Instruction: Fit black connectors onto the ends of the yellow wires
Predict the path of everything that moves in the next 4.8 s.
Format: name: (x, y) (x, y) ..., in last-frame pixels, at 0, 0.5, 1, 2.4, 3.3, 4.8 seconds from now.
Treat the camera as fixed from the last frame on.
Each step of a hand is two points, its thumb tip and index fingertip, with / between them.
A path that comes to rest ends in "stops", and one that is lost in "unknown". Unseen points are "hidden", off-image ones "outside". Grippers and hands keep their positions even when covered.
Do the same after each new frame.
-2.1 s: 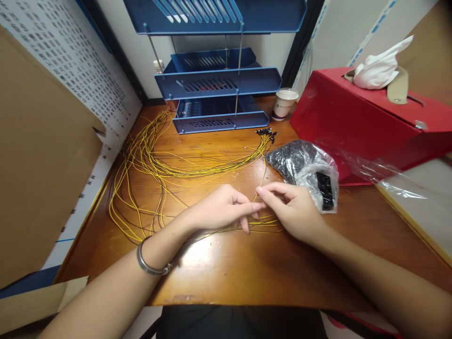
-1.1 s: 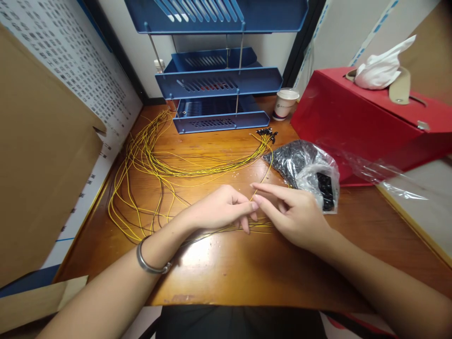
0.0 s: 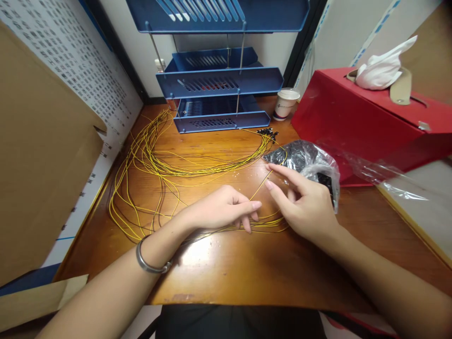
yellow and black wire pair: (260, 186) (263, 189) (262, 190) (261, 192) (250, 192) (243, 201)
left hand: (265, 204)/(258, 227) (262, 205)/(254, 231) (260, 207)/(253, 232) (262, 206)/(257, 229) (248, 189)/(248, 209) (240, 202)/(237, 215)
right hand: (268, 184)/(267, 167) (258, 204)/(249, 202) (257, 207)/(247, 200) (261, 199)/(253, 186) (263, 195)/(258, 188) (255, 208)/(246, 195)

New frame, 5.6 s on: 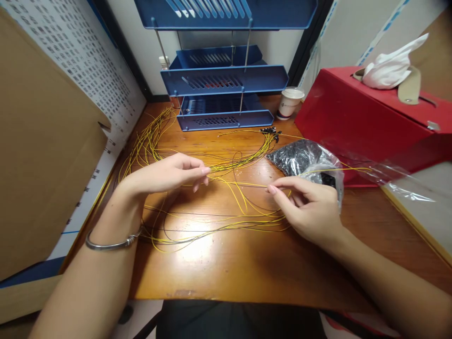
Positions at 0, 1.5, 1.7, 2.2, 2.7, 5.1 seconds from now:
yellow and black wire pair: (244, 184) (279, 188) (278, 189) (263, 200) (265, 184) (259, 190)
left hand: (215, 174)/(203, 189) (164, 181)/(161, 179) (184, 174)/(183, 172) (222, 218)/(217, 213) (249, 225)/(229, 218) (255, 171)/(263, 180)
right hand: (273, 189)/(271, 190) (273, 226)/(281, 232) (271, 222)/(279, 227) (271, 203)/(277, 209) (272, 187)/(275, 192) unknown

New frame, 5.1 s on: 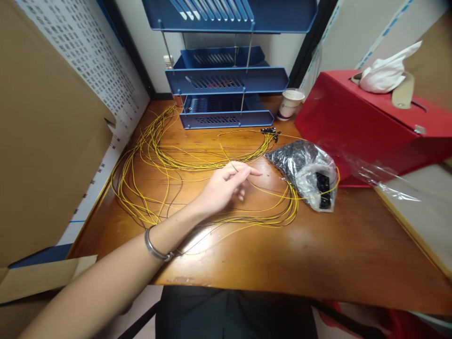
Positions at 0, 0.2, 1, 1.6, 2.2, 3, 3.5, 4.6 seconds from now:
yellow and black wire pair: (256, 186) (259, 176) (254, 182) (244, 183) (244, 175) (247, 174) (247, 173) (248, 181)
left hand: (252, 168)/(260, 177) (243, 158)/(250, 161) (234, 152)/(239, 151) (242, 158)/(251, 157) (242, 161)/(244, 157) (244, 167)/(242, 172) (242, 169)/(239, 176) (247, 176)/(242, 183)

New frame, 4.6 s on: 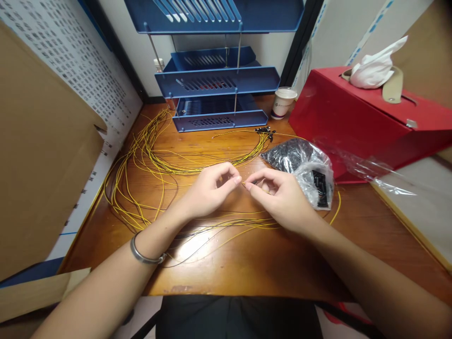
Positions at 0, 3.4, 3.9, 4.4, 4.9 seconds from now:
yellow and black wire pair: (244, 183) (256, 191) (252, 187) (251, 185) (242, 177)

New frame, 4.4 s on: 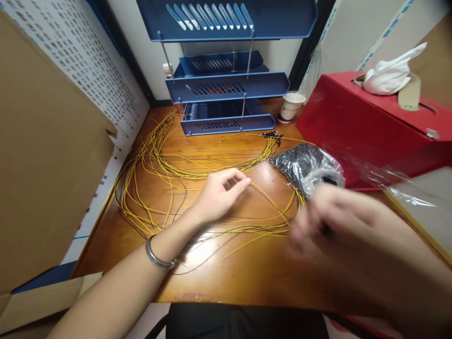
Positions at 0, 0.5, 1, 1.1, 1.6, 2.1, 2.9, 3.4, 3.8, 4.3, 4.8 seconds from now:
yellow and black wire pair: (261, 192) (252, 183) (262, 198) (265, 195) (249, 175) (250, 183) (251, 188) stops
left hand: (252, 181)/(248, 189) (252, 180)/(249, 186) (260, 190)/(254, 196) (261, 191)/(254, 197) (247, 172)/(242, 181) (247, 176)/(242, 185) (249, 181)/(246, 189) (246, 186)/(253, 182) (248, 187)/(253, 186) (248, 183)/(249, 187) (248, 189)/(247, 191)
right hand: (310, 216)/(303, 230) (252, 185)/(254, 192) (274, 196)/(272, 202) (280, 197)/(276, 202) (255, 175)/(249, 175) (257, 187)/(253, 187) (252, 194)/(251, 200) (255, 193)/(253, 199) (253, 194)/(251, 199) (260, 187)/(255, 186) (258, 191)/(252, 193)

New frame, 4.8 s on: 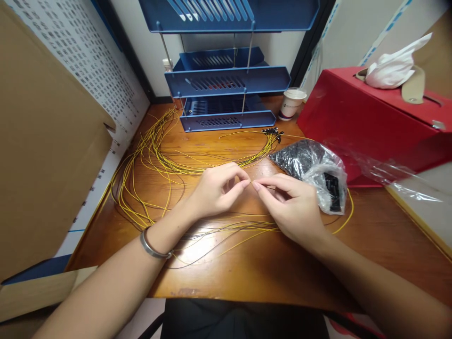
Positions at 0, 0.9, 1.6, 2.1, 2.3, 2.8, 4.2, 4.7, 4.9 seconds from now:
left hand: (247, 183)/(246, 186) (247, 183)/(244, 190) (248, 179)/(235, 198) (244, 172)/(241, 184) (248, 184)/(249, 187) (250, 184)/(243, 195) (247, 182)/(246, 186) stops

